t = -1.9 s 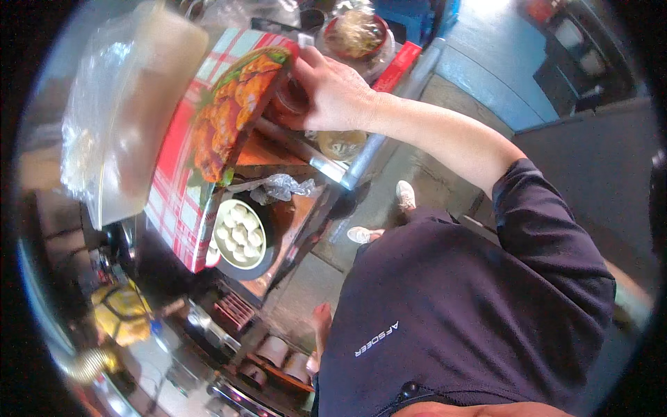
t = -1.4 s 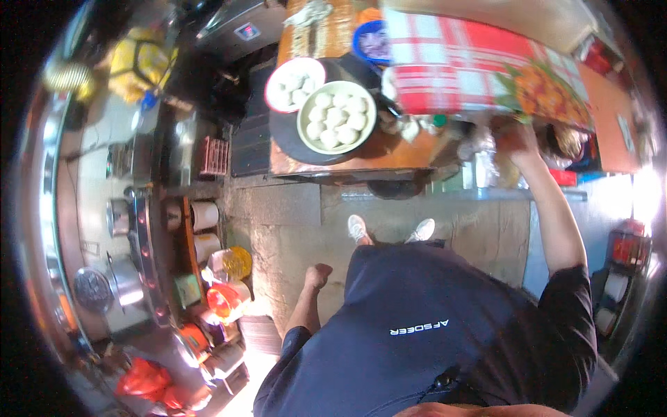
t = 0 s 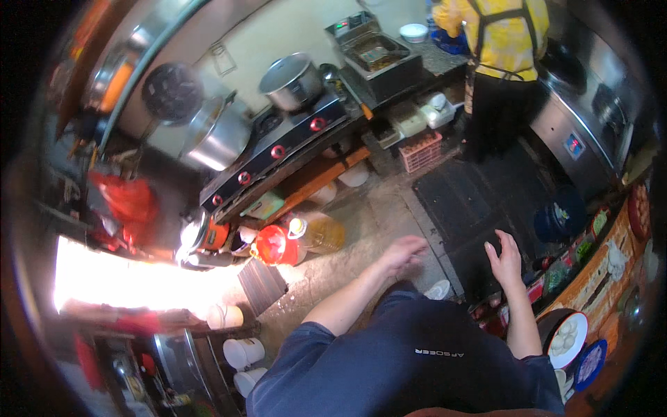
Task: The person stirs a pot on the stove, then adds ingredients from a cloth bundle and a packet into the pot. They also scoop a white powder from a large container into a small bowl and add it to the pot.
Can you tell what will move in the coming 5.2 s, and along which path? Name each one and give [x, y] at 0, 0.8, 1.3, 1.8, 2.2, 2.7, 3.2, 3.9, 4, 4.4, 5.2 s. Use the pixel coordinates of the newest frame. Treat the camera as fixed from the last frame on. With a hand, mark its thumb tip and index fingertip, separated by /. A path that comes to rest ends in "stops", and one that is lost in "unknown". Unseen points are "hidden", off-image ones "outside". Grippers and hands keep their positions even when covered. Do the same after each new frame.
pair of wooden chopsticks: hidden [625, 234] [590, 195] [507, 135] [332, 111] [217, 72] [210, 106] [197, 112] [199, 109] [196, 114] [185, 119]
left hand: [422, 240]/[426, 244] [410, 185]/[407, 185] [426, 200]/[418, 204] [467, 165]/[458, 148] [348, 162]/[349, 154] [266, 219]/[253, 222] [299, 274]/[298, 280] [293, 285]/[295, 287] [296, 286]/[299, 288] [293, 284]/[297, 286] [302, 285]/[306, 288]
right hand: [489, 246]/[498, 231] [606, 239]/[608, 241] [627, 218]/[628, 221] [513, 152]/[514, 149] [352, 141]/[343, 138] [212, 78]/[212, 81] [207, 107]/[210, 106] [187, 113]/[193, 112] [191, 110]/[197, 108] [199, 113]/[203, 111] [182, 117]/[187, 117]

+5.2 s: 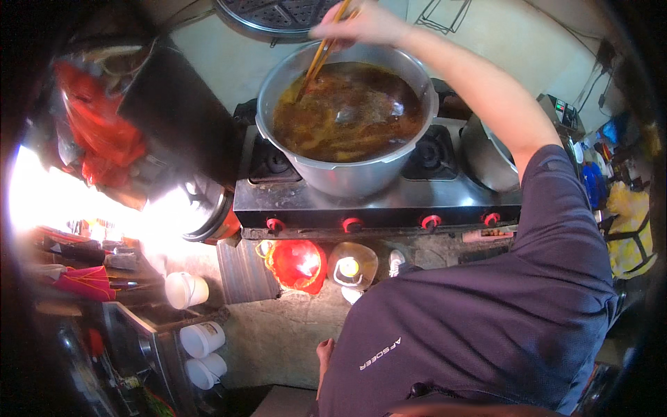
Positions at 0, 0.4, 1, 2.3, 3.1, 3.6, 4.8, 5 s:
pair of wooden chopsticks: [322, 52] [325, 61] [406, 72] [413, 87] [331, 60] [441, 114] [494, 389] [499, 405]
left hand: [331, 336]/[333, 338] [326, 326]/[327, 327] [330, 329]/[332, 330] [329, 330]/[330, 331] [338, 327]/[338, 329] [335, 320]/[336, 322] [493, 356]/[494, 360] [503, 395]/[501, 394]
right hand: [313, 39]/[321, 45] [321, 79]/[320, 74] [398, 69]/[400, 69] [414, 84]/[408, 85] [313, 62]/[319, 64] [433, 128]/[430, 115] [480, 391]/[494, 388] [490, 414]/[505, 412]

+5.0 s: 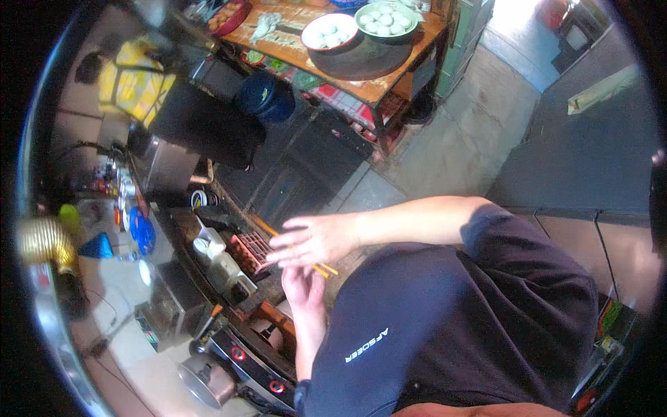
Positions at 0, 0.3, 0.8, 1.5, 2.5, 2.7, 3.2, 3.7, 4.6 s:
pair of wooden chopsticks: [295, 247] [254, 137] [246, 39] hidden hidden hidden hidden hidden hidden
cardboard box of seasoning packets: hidden hidden hidden hidden [417, 77] [422, 82] [432, 81] [423, 79] [425, 85]
translucent plastic bag: hidden hidden hidden hidden hidden [425, 55] [420, 63] [411, 58] [418, 57]
left hand: [286, 256]/[291, 238] [267, 151]/[271, 155] [245, 55]/[244, 58] [237, 97]/[231, 107] [416, 102]/[417, 97] [434, 113]/[432, 110] [426, 71]/[420, 66] [416, 76]/[407, 64] [420, 77]/[411, 64]
right hand: [308, 266]/[284, 264] [403, 176]/[398, 163] [446, 235]/[450, 236] [438, 137]/[441, 137] [436, 90]/[433, 90] [449, 103]/[446, 102] [447, 89]/[447, 85] [443, 84]/[443, 84] [467, 56]/[467, 61]

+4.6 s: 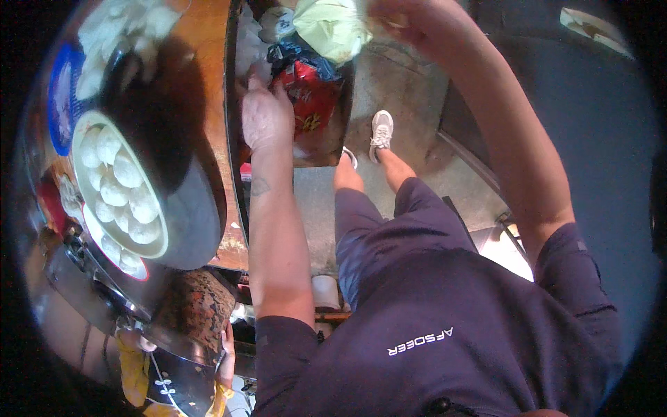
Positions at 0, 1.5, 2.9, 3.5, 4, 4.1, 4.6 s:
pale yellow packet: [330, 28] [444, 123] [454, 128] [404, 325] [382, 373] [382, 385] [388, 395]
translucent plastic bag: [250, 50] [247, 35] hidden hidden hidden hidden hidden
left hand: [282, 85]/[248, 70] [279, 58]/[271, 51] [384, 112]/[366, 85] [411, 313]/[395, 317] [378, 370]/[371, 369] [377, 385]/[370, 382] [379, 396]/[369, 393]
right hand: [368, 5]/[370, 12] [471, 147]/[475, 147] [475, 157]/[480, 156] [407, 312]/[404, 310] [372, 400]/[366, 393] [369, 407]/[363, 401] [378, 403]/[375, 403]

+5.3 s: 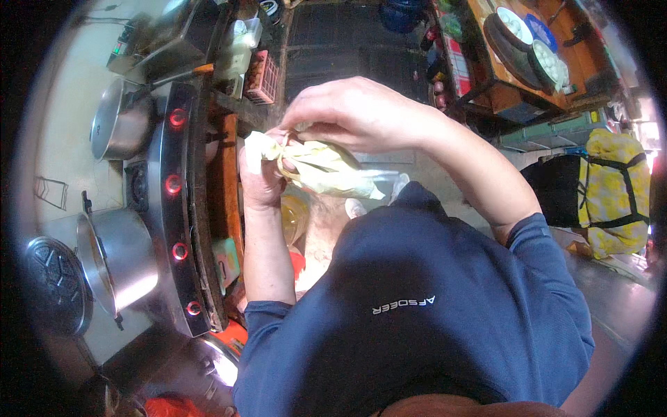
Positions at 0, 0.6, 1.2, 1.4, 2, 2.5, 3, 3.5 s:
pale yellow packet: [321, 169] [349, 129] [329, 124] [320, 134] [313, 164] [315, 171] [284, 195] [294, 197]
thin plastic tie strip: [283, 146] [320, 87] [276, 81] [258, 86] [253, 100] [240, 106] [190, 145] [232, 122]
left hand: [280, 145]/[288, 134] [318, 118]/[309, 104] [307, 110]/[297, 104] [296, 120]/[286, 110] [280, 154]/[268, 130] [277, 163]/[270, 135] [221, 204]/[243, 178] [248, 197]/[241, 155]
right hand: [308, 140]/[293, 126] [342, 79]/[331, 70] [319, 85]/[312, 78] [324, 97]/[302, 89] [309, 115]/[280, 119] [301, 127]/[284, 132] [284, 102]/[259, 110] [288, 137]/[264, 150]

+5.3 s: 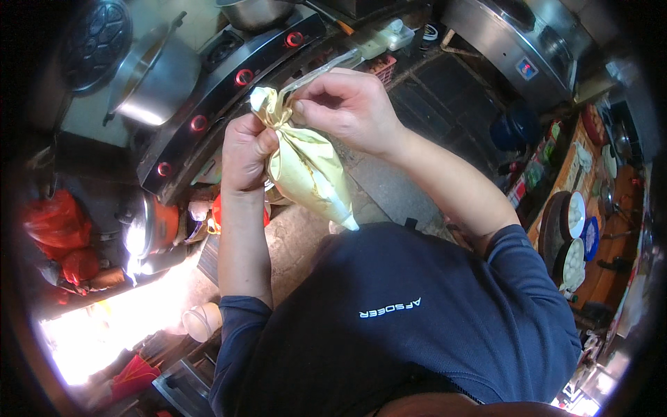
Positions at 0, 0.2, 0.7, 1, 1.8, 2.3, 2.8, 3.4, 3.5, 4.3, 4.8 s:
pale yellow packet: [307, 167] [306, 168] [304, 173] [309, 176] [303, 163] [283, 144] [211, 96] [209, 51] [199, 54] [222, 7] outside
thin plastic tie strip: [307, 78] [306, 77] [272, 88] [297, 119] [465, 20] hidden hidden hidden hidden [300, 48] [202, 41]
left hand: [269, 137]/[285, 113] [270, 138]/[283, 114] [266, 147]/[280, 121] [275, 156]/[285, 130] [306, 158]/[298, 149] [279, 141]/[269, 129] [198, 121]/[187, 114] [199, 86]/[170, 77] [186, 88]/[164, 82] [207, 2]/[210, 3] outside
right hand: [302, 111]/[297, 95] [308, 123]/[294, 110] [298, 121]/[290, 104] [298, 115]/[295, 114] [572, 18]/[574, 45] [298, 120]/[289, 104] [247, 40]/[240, 50] outside outside [302, 22]/[307, 14] [192, 5]/outside

